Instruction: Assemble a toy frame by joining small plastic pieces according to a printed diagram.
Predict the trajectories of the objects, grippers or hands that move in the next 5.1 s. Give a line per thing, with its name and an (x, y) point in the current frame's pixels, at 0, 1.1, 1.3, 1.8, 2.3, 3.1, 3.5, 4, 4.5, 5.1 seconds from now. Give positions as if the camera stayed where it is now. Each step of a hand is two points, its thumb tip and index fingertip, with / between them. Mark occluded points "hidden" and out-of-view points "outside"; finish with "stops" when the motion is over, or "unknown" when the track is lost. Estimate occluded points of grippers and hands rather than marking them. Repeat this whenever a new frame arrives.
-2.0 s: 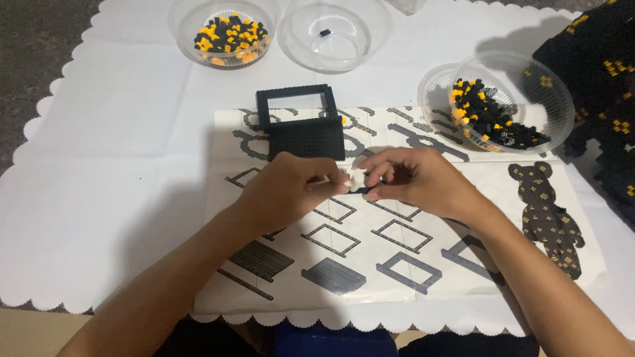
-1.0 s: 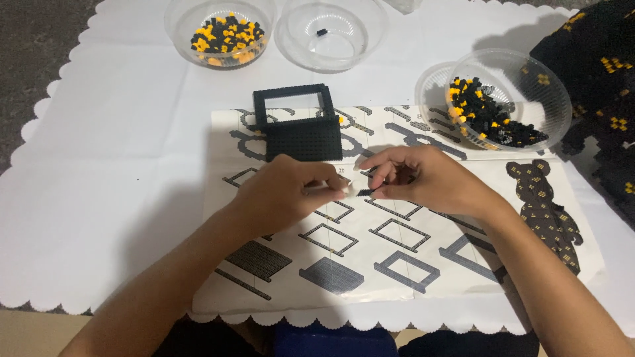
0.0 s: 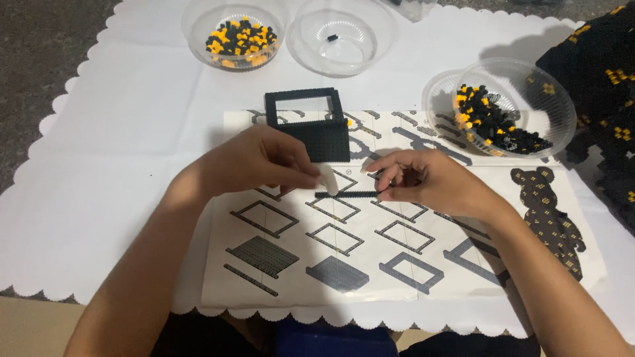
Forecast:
long thin black brick strip: (349, 194) (354, 151) (353, 149) (353, 146) (352, 149) (354, 146) (352, 149) (352, 152) (351, 153) (326, 167)
left hand: (314, 185)/(316, 185) (317, 159)/(323, 141) (319, 157)/(324, 139) (320, 151)/(326, 139) (310, 151)/(322, 143) (316, 137)/(319, 128) (313, 137)/(315, 134) (314, 139)/(317, 138) (316, 142)/(319, 139) (320, 146)/(338, 136)
right hand: (379, 199)/(365, 180) (392, 164)/(391, 136) (394, 159)/(392, 134) (393, 161)/(390, 135) (390, 161)/(389, 138) (400, 145)/(402, 125) (538, 81)/(531, 72) (505, 117)/(499, 94) (509, 109)/(502, 86) (468, 100)/(480, 80)

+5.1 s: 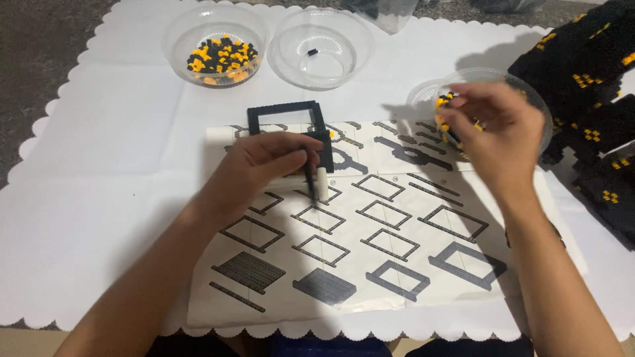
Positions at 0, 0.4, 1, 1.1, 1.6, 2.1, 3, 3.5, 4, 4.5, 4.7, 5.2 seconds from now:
long thin black brick strip: (310, 178) (317, 178) (317, 184) (315, 184) (317, 185) (323, 186) (324, 186) (325, 187) (330, 189) (330, 190) stops
tiny black brick: (443, 107) (344, 182) (337, 187) (337, 188) (337, 188) (338, 189) (337, 189) (337, 189) (336, 190) (334, 190) (335, 190) hidden
left hand: (303, 158)/(320, 148) (318, 188)/(333, 169) (325, 197)/(334, 175) (325, 196)/(333, 176) (327, 197)/(332, 180) (326, 197)/(333, 180) (325, 197)/(331, 180) (323, 196)/(331, 180) (326, 199)/(332, 182) stops
right hand: (443, 109)/(452, 90) (354, 191)/(349, 160) (346, 195)/(346, 161) (346, 195)/(346, 161) (347, 195)/(347, 164) (350, 197)/(348, 166) (349, 196)/(346, 166) (347, 197)/(345, 168) stops

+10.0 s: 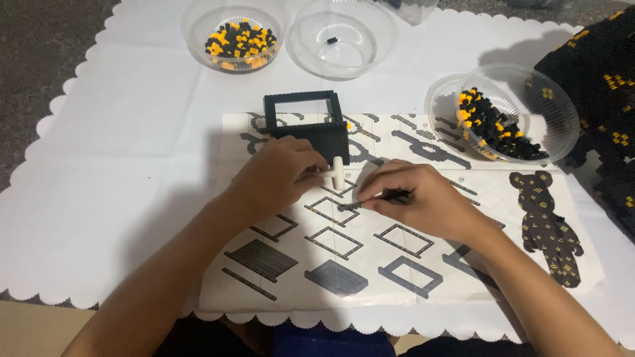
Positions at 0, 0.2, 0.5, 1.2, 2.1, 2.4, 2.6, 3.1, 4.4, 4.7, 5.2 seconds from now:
small white plastic hammer: (335, 174) (340, 152) (345, 164) (342, 190) (343, 181) (340, 187) (346, 186) (358, 180) (350, 158) (344, 185) (341, 192)
long thin black brick strip: (373, 200) (371, 197) (369, 194) (370, 191) (358, 196) (356, 196) (356, 195) (355, 194) (349, 193) (354, 196) (356, 196)
left hand: (324, 179)/(324, 165) (325, 163)/(334, 153) (325, 170)/(337, 158) (327, 196)/(333, 192) (342, 179)/(340, 187) (340, 190)/(333, 195) (337, 189)/(334, 193) (345, 186)/(344, 191) (341, 159)/(342, 167) (334, 190)/(335, 191) (333, 190)/(332, 192)
right hand: (363, 208)/(354, 202) (366, 205)/(355, 192) (370, 195)/(355, 182) (363, 197)/(353, 184) (382, 196)/(369, 183) (379, 196)/(366, 181) (380, 195)/(367, 178) (373, 196)/(361, 180) (370, 200)/(363, 183) stops

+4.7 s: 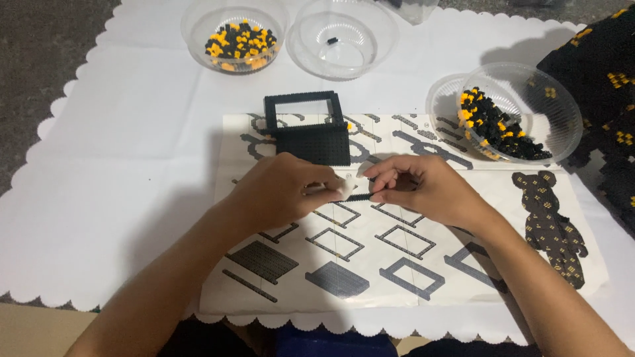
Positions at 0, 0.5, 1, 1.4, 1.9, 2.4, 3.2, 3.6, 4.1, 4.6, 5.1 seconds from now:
small white plastic hammer: (344, 186) (342, 194) (352, 199) (366, 197) (376, 194) (344, 155) (344, 178) (333, 188) (321, 151) hidden hidden
long thin black brick strip: (355, 197) (357, 198) (368, 202) (371, 204) (363, 201) (355, 198) (359, 195) (360, 194) (350, 173) (363, 149) (367, 146)
left hand: (334, 192)/(336, 193) (333, 192)/(332, 194) (349, 205)/(352, 204) (359, 202)/(361, 202) (371, 201)/(374, 204) (334, 163)/(339, 159) (334, 181)/(335, 183) (331, 191)/(329, 192) (310, 153)/(311, 146) (327, 155)/(334, 139) (334, 154)/(327, 137)
right hand: (372, 202)/(363, 186) (375, 202)/(365, 188) (395, 204)/(381, 187) (388, 207)/(375, 190) (381, 208)/(368, 189) (391, 202)/(378, 189) (396, 197)/(381, 180) (395, 195)/(381, 179) (393, 182)/(386, 160) (399, 158)/(400, 135) (413, 148)/(416, 125)

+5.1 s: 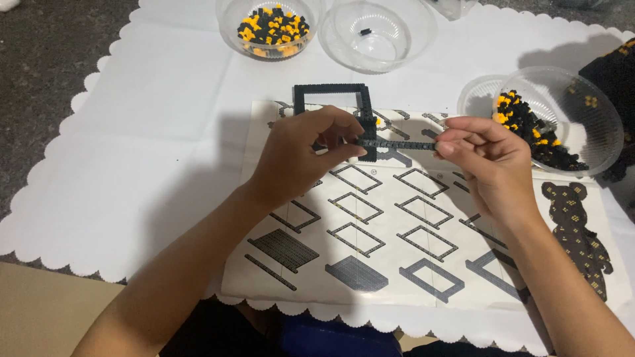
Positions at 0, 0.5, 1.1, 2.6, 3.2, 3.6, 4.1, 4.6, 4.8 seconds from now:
long thin black brick strip: (396, 145) (401, 156) (400, 153) (397, 159) (394, 188) stops
left hand: (362, 151)/(357, 133) (366, 161)/(367, 145) (362, 157)/(362, 144) (367, 160)/(367, 159) (367, 183)/(370, 173) stops
right hand: (443, 150)/(449, 126) (416, 166)/(415, 145) (416, 163)/(418, 141) (408, 169)/(404, 153) (574, 83)/(573, 80) (550, 127)/(544, 101) (560, 121)/(555, 96) (584, 97)/(585, 77) (626, 76)/(617, 76)

